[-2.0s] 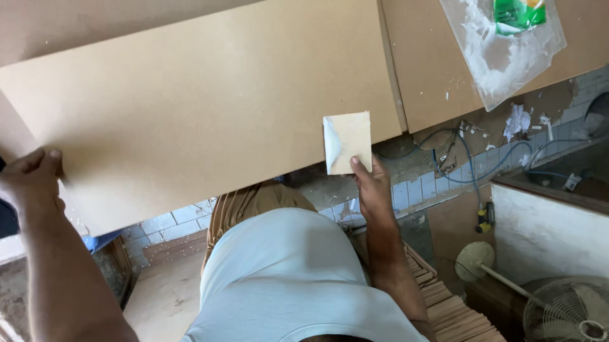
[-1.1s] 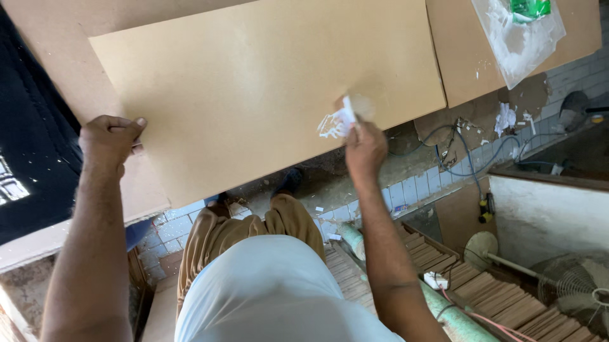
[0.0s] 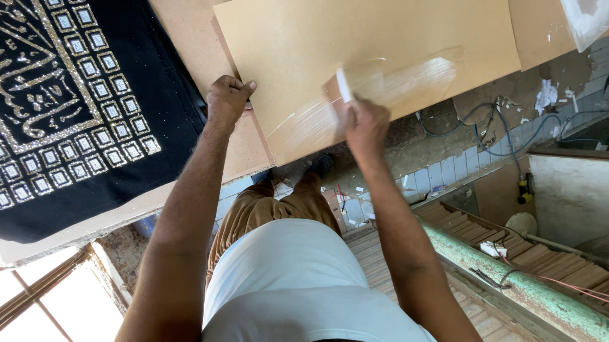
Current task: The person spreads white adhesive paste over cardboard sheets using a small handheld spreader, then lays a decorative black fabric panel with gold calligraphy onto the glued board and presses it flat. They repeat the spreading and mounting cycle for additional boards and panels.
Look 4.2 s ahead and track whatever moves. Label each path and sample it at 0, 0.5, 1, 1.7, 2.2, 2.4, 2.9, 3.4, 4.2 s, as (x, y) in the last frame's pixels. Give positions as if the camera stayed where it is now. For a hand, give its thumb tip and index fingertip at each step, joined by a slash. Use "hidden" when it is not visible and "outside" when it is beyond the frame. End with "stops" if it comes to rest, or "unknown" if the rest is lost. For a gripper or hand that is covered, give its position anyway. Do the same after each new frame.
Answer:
small square spreader card: (344, 87) (322, 146) (430, 135) (529, 87) (483, 98) (453, 80) (450, 91) (387, 108) (516, 170)
rectangular tan cardboard sheet: (371, 57) (364, 55) (362, 41) outside outside (384, 25) (383, 46) (388, 52) (408, 65)
left hand: (256, 84)/(246, 91) (254, 79)/(244, 82) (272, 38)/(260, 41) (355, 102)/(347, 100) (378, 99)/(375, 90) (332, 69)/(330, 35) (336, 76)/(330, 42) (342, 76)/(335, 41) (391, 125)/(385, 92)
right hand: (348, 108)/(350, 96) (334, 157)/(327, 149) (439, 150)/(432, 139) (537, 100)/(534, 89) (492, 112)/(485, 104) (459, 104)/(461, 92) (453, 117)/(457, 105) (396, 130)/(393, 119) (518, 182)/(510, 178)

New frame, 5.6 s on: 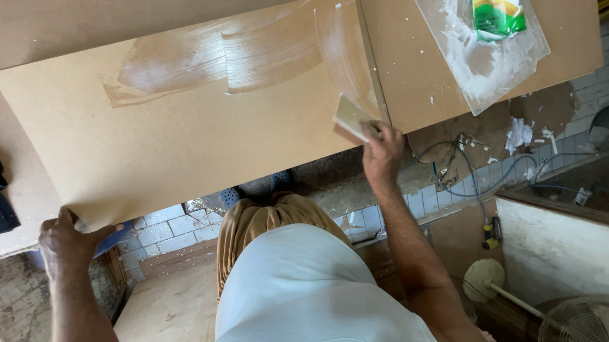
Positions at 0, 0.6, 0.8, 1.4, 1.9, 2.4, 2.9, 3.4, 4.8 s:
small square spreader card: (355, 119) (284, 154) (279, 141) (280, 110) (181, 175) (156, 177) (173, 103) (216, 125) (325, 21)
rectangular tan cardboard sheet: (205, 105) (212, 105) (208, 103) (205, 108) (204, 109) (204, 105) (199, 106) (201, 108) (216, 112)
left hand: (123, 226)/(74, 217) (128, 227)/(82, 219) (131, 227)/(86, 220) (137, 223)/(82, 210) (137, 223)/(81, 208) (136, 223)/(77, 206) (136, 220)/(79, 206) (137, 221)/(76, 204) (130, 229)/(82, 220)
right hand: (366, 138)/(363, 124) (300, 174)/(297, 168) (292, 162)/(294, 153) (291, 139)/(292, 127) (196, 187)/(193, 179) (178, 184)/(177, 176) (195, 107)/(176, 97) (238, 139)/(224, 131) (326, 43)/(330, 40)

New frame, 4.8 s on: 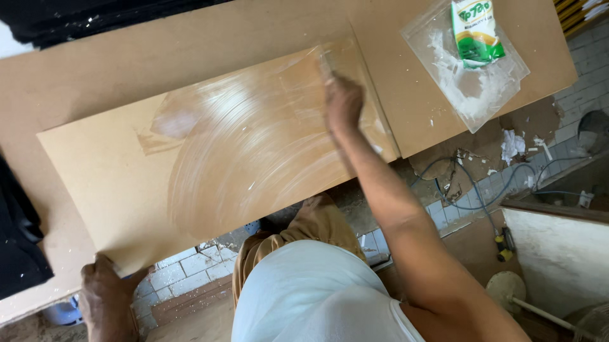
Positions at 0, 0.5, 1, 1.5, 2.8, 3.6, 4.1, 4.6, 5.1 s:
small square spreader card: (325, 68) (432, 76) (497, 83) (505, 50) (476, 60) (478, 93) (461, 107) (423, 164) (374, 206)
rectangular tan cardboard sheet: (228, 152) (237, 150) (245, 148) (245, 148) (245, 148) (245, 148) (245, 148) (245, 142) (246, 137)
right hand: (328, 86)/(331, 83) (434, 93)/(436, 86) (492, 93)/(492, 92) (516, 66)/(518, 49) (479, 71)/(475, 60) (494, 98)/(488, 88) (475, 123)/(470, 107) (434, 173)/(426, 167) (383, 218)/(378, 210)

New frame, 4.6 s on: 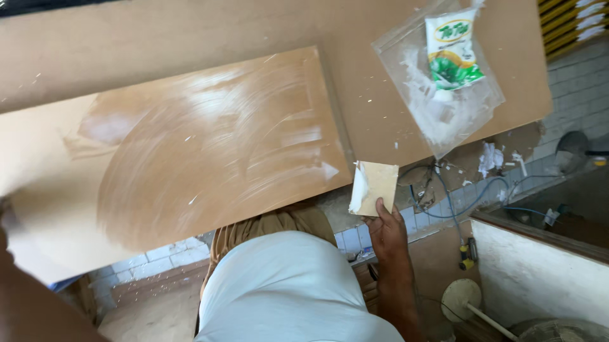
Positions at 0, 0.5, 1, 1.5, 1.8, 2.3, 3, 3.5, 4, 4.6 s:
small square spreader card: (374, 189) (319, 228) (230, 242) (114, 274) (150, 218) (88, 222) (187, 266) (324, 247) (344, 234) (253, 210)
rectangular tan cardboard sheet: (196, 143) (199, 136) (207, 137) (209, 150) (200, 147) (201, 148) (209, 147) (100, 150) (167, 90) (188, 111)
right hand: (383, 201)/(377, 192) (325, 242)/(324, 231) (236, 256)/(234, 251) (144, 282)/(122, 270) (149, 242)/(147, 234) (95, 245)/(94, 233) (191, 284)/(195, 271) (325, 267)/(330, 249) (348, 253)/(350, 234) (262, 236)/(262, 223)

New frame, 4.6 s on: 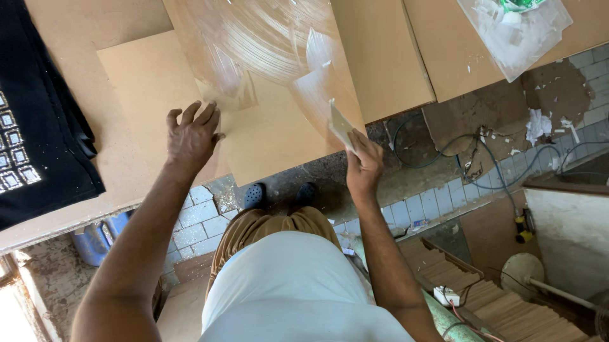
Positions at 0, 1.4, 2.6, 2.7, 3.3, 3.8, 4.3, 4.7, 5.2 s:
small square spreader card: (343, 126) (312, 184) (430, 77) (423, 72) (428, 70) (414, 93) (392, 63) (323, 112) (316, 115)
rectangular tan cardboard sheet: (266, 57) (279, 81) (268, 89) (266, 85) (263, 82) (254, 97) stops
left hand: (221, 138)/(217, 113) (233, 142)/(235, 122) (191, 201)/(150, 182) (189, 202)/(149, 187) (180, 206)/(151, 201) (174, 207)/(151, 206) (176, 208)/(151, 204) stops
right hand: (351, 152)/(351, 138) (321, 199)/(320, 195) (439, 87)/(435, 84) (431, 81)/(427, 78) (430, 88)/(429, 84) (416, 123)/(415, 108) (391, 94)/(390, 86) (337, 128)/(335, 120) (333, 121)/(330, 114)

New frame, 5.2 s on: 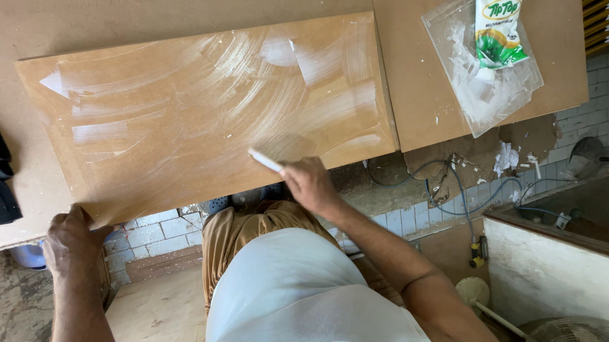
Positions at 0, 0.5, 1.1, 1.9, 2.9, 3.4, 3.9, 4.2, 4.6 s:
small square spreader card: (266, 161) (293, 63) (349, 146) (457, 119) stops
rectangular tan cardboard sheet: (221, 114) (220, 115) (213, 118) (220, 113) (165, 136) stops
black fabric panel with gold calligraphy: (7, 190) (7, 190) (7, 190) (7, 190) outside outside outside outside outside
left hand: (117, 230)/(85, 222) (113, 232)/(84, 222) (113, 235)/(84, 227) (115, 228)/(86, 218) (8, 205)/outside (16, 197)/(11, 199) outside outside (20, 228)/(30, 222)
right hand: (289, 162)/(286, 154) (306, 78)/(304, 71) (366, 156)/(360, 148) (378, 155)/(393, 135) (350, 160)/(366, 149) (295, 185)/(305, 178) (264, 195)/(272, 185) (150, 206)/(143, 192) (0, 280)/outside

